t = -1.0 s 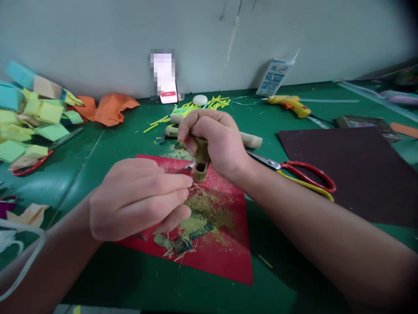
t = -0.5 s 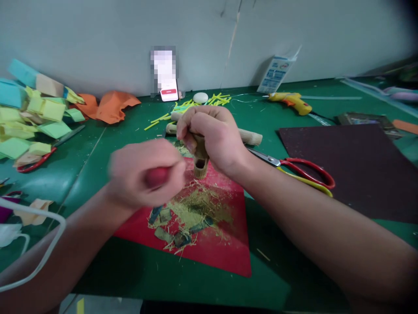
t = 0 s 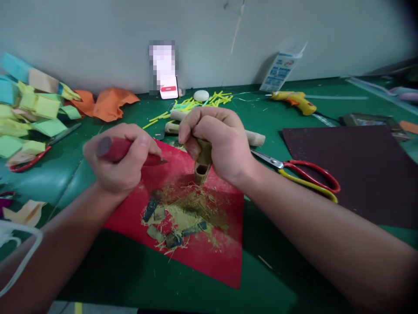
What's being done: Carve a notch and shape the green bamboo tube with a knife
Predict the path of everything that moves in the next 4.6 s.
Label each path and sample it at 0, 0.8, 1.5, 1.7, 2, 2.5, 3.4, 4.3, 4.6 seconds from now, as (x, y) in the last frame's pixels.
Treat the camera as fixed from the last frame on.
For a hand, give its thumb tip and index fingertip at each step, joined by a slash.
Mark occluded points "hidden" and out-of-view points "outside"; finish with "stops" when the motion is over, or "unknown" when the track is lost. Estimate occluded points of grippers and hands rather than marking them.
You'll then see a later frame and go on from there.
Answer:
red-handled carving knife: (153, 183) (144, 189) (155, 173) (155, 170) (157, 158) (150, 179) (150, 155) (164, 159) (167, 160)
notched green bamboo tube: (204, 159) (204, 159) (203, 160) (202, 160) (202, 160) (203, 160) (218, 145) (188, 153) (194, 148)
right hand: (188, 124)/(188, 141) (188, 122)/(187, 138) (186, 128)/(186, 145) (187, 128)/(186, 142) (184, 129)/(186, 143) (189, 129)/(187, 143) (249, 65)/(249, 97) (183, 144)/(188, 136) (187, 161)/(186, 157)

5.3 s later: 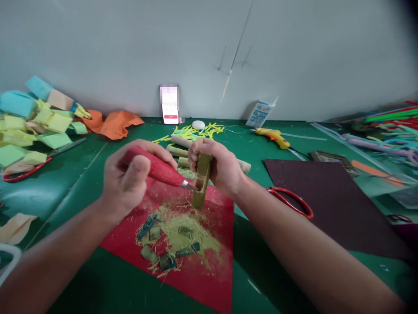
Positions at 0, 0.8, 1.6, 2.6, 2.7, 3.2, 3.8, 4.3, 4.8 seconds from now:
red-handled carving knife: (170, 191) (174, 213) (174, 219) (177, 200) (176, 202) (176, 199) (176, 204) (199, 248) (172, 237)
notched green bamboo tube: (202, 176) (207, 184) (207, 183) (205, 185) (205, 185) (206, 185) (205, 187) (204, 186) (204, 183)
right hand: (198, 147)/(198, 155) (198, 160)/(184, 159) (195, 162)/(184, 164) (192, 161)/(184, 163) (192, 160)/(184, 163) (191, 161)/(187, 164) (191, 163)/(187, 166) (190, 160)/(186, 164) (190, 155)/(186, 163)

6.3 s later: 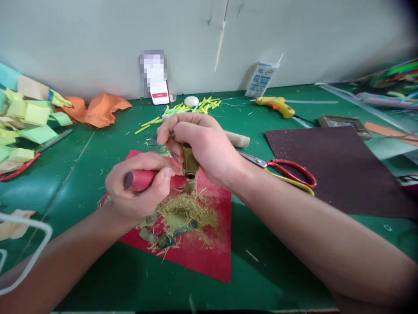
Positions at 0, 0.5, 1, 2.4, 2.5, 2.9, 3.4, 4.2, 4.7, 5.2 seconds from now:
red-handled carving knife: (155, 180) (146, 174) (134, 166) (146, 164) (145, 166) (150, 172) (159, 188) (167, 204) (179, 198) (156, 167)
notched green bamboo tube: (191, 165) (190, 164) (191, 156) (189, 161) (188, 162) (185, 164) (188, 163) (188, 164) (189, 165) (192, 162)
right hand: (173, 133)/(169, 139) (171, 129)/(168, 137) (179, 123)/(174, 118) (181, 134)/(171, 137) (181, 135)/(169, 137) (179, 137)/(166, 140) (181, 138)/(169, 140) (178, 139)/(169, 146) (172, 141)/(169, 149) (176, 136)/(177, 144)

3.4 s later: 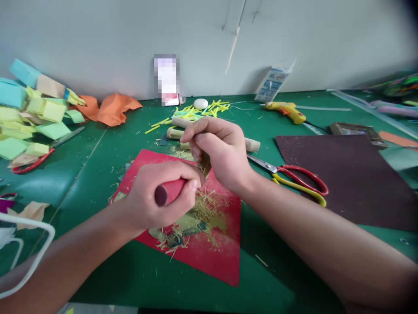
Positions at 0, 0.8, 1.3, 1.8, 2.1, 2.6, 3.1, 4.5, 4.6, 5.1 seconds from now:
red-handled carving knife: (175, 188) (183, 204) (195, 199) (173, 167) (174, 163) (185, 172) (188, 175) (189, 185) (189, 187) (196, 196)
notched green bamboo tube: (204, 165) (205, 165) (206, 167) (209, 164) (217, 161) (226, 158) (224, 158) (223, 157) stops
left hand: (194, 182)/(201, 187) (196, 196)/(202, 204) (203, 200)/(198, 191) (183, 165)/(190, 166) (174, 156)/(185, 159) (189, 180)/(198, 164) (191, 182)/(203, 168) (199, 194)/(205, 178) (200, 196)/(205, 180) (198, 201)/(204, 181)
right hand: (198, 140)/(188, 141) (196, 141)/(188, 147) (190, 143)/(188, 150) (194, 137)/(195, 145) (205, 133)/(203, 142) (215, 138)/(213, 148) (212, 137)/(208, 148) (217, 114)/(219, 148) (219, 115)/(219, 148) (221, 110)/(220, 143)

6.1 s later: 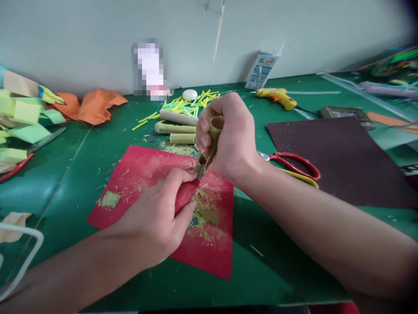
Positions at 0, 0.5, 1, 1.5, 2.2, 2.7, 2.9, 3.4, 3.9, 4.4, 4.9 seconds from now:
red-handled carving knife: (185, 193) (186, 183) (184, 176) (187, 176) (185, 173) (185, 173) (185, 174) (186, 176) (187, 172) (186, 175) (185, 172)
notched green bamboo tube: (212, 145) (219, 138) (220, 136) (220, 133) (219, 130) (217, 133) (217, 134) (215, 137) (216, 136) (215, 137) (215, 133)
left hand: (196, 201)/(196, 180) (194, 189)/(194, 170) (194, 177)/(192, 164) (195, 181)/(194, 162) (192, 179)/(190, 160) (192, 180)/(189, 160) (193, 181)/(190, 160) (194, 185)/(191, 161) (191, 172)/(191, 164) (186, 168)/(194, 163) (193, 177)/(188, 159)
right hand: (211, 97)/(213, 131) (226, 89)/(224, 115) (237, 88)/(234, 108) (261, 71)/(242, 106) (270, 71)/(250, 106) (268, 70)/(243, 111) (256, 80)/(243, 111) (245, 90)/(240, 116) (248, 93)/(241, 117) (250, 89)/(240, 115) (256, 83)/(246, 113)

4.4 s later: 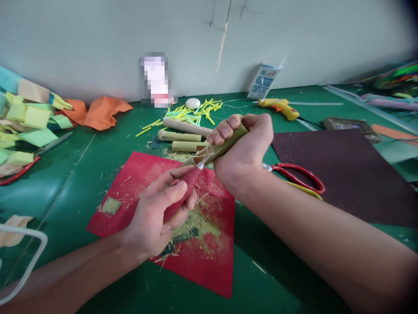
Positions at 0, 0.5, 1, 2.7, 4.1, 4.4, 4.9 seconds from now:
red-handled carving knife: (187, 185) (186, 181) (186, 180) hidden (166, 170) (161, 173) (156, 188)
notched green bamboo tube: (217, 147) (217, 144) (218, 143) (193, 169) (207, 161) (207, 163) (203, 166)
left hand: (187, 179)/(195, 173) (194, 188)/(189, 168) (192, 190)/(189, 167) unknown
right hand: (251, 103)/(242, 128) (257, 98)/(247, 126) (250, 97)/(248, 122) (167, 161)/(165, 155) (197, 123)/(185, 134) (199, 134)/(201, 147) (192, 131)/(199, 155)

